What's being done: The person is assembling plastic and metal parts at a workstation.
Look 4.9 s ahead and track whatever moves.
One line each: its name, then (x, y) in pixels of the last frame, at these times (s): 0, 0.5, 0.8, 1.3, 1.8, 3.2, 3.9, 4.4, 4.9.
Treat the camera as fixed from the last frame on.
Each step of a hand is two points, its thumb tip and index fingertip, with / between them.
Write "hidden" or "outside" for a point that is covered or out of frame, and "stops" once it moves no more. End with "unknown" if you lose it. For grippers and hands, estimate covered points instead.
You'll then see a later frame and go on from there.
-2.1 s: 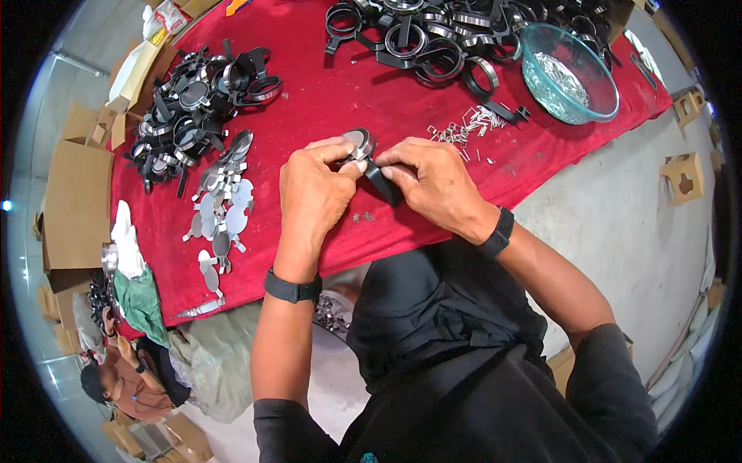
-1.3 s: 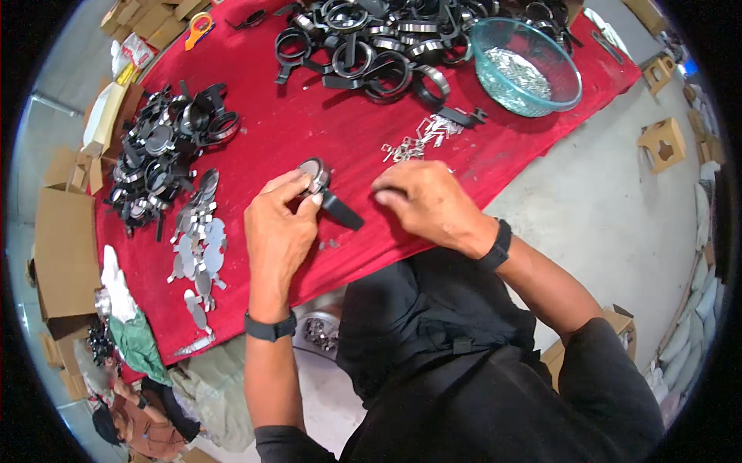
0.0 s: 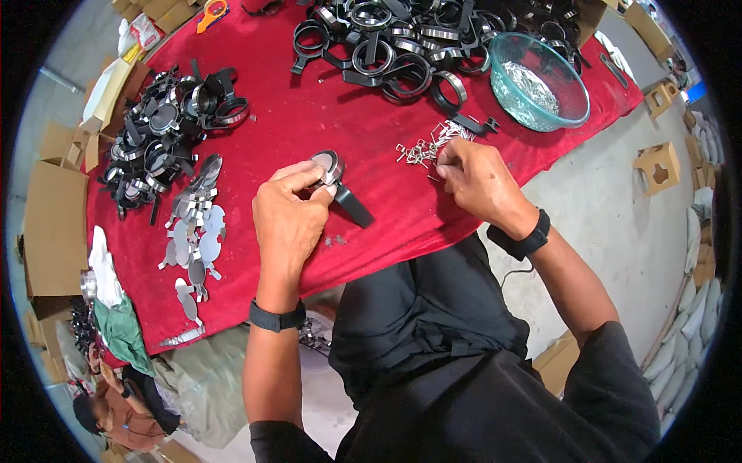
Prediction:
small metal pin: (439, 169) (381, 173) (344, 176) (339, 181) (334, 176) (332, 184) hidden hidden hidden
right hand: (442, 172)/(445, 166) (390, 175)/(377, 173) (356, 173)/(341, 171) (348, 176)/(337, 174) (339, 173)/(329, 170) (342, 180)/(342, 177) (345, 180)/(345, 178) (354, 188)/(345, 179) (445, 146)/(435, 124)

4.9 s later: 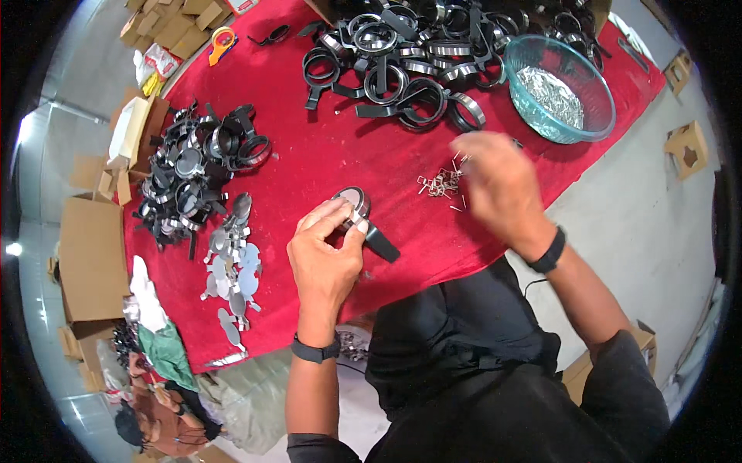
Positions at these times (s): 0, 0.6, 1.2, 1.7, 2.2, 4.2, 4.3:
black handled ring with metal lid: (361, 218) (367, 212) (372, 209) (363, 204) (366, 212) (230, 175) (213, 165)
black forked hand tool: (513, 141) (527, 136) (391, 201) (380, 205) (380, 224) (498, 138) (499, 137)
left hand: (360, 225)/(348, 204) (384, 241)/(357, 198) (393, 234)/(360, 199) (377, 231)/(363, 198) (389, 233)/(360, 198) (251, 178)/(218, 164) (214, 162)/(183, 159)
right hand: (470, 174)/(458, 153) (525, 146)/(516, 127) (393, 204)/(405, 197) (377, 217)/(397, 203) (395, 230)/(401, 216) (506, 139)/(507, 130) (505, 139)/(506, 130)

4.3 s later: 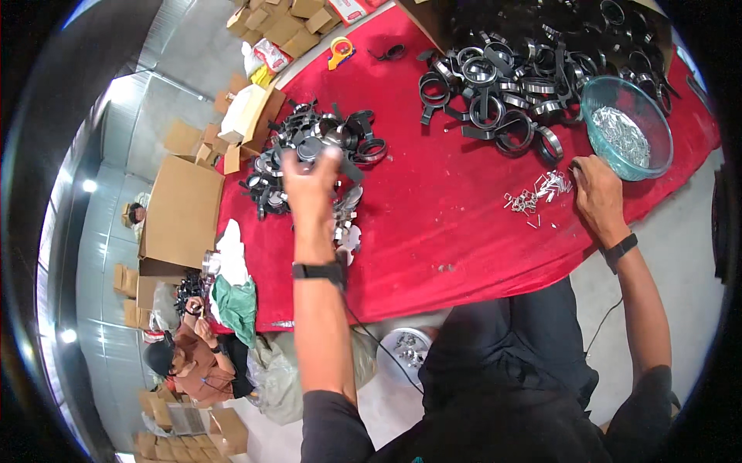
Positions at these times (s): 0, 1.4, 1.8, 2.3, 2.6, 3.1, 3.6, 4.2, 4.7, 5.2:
black handled ring with steel band: (512, 128) (461, 168) (457, 206) (461, 202) (462, 199) (464, 200) (456, 201) (456, 201) (457, 199) (463, 200)
round metal lid with tab: hidden hidden (321, 277) (323, 273) (323, 271) (304, 258) (402, 220) (455, 179) (449, 195) (461, 192)
left hand: (336, 153)/(305, 146) (437, 182)/(451, 197) (469, 258)/(476, 265) (333, 275)/(317, 274) (332, 274)/(315, 269) (292, 255)/(292, 256) (387, 225)/(393, 222) (429, 191)/(423, 183) (467, 209)/(449, 180) (470, 208)/(457, 187)
right hand: (578, 171)/(579, 163) (586, 170)/(580, 155) (462, 229)/(476, 213) (474, 230)/(485, 216) (476, 229)/(487, 213) (480, 232)/(490, 214) (439, 243)/(439, 227) (484, 190)/(485, 179) (470, 201)/(472, 190) (480, 201)/(478, 192)

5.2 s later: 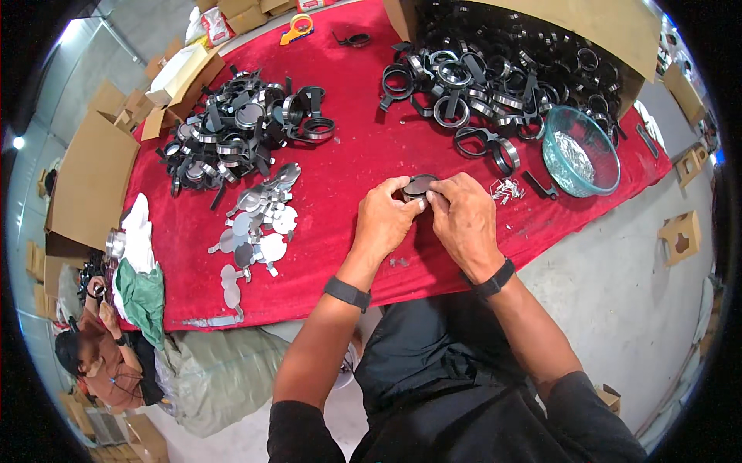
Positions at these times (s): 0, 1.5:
right hand: (437, 195)/(436, 186) (416, 181)/(423, 187)

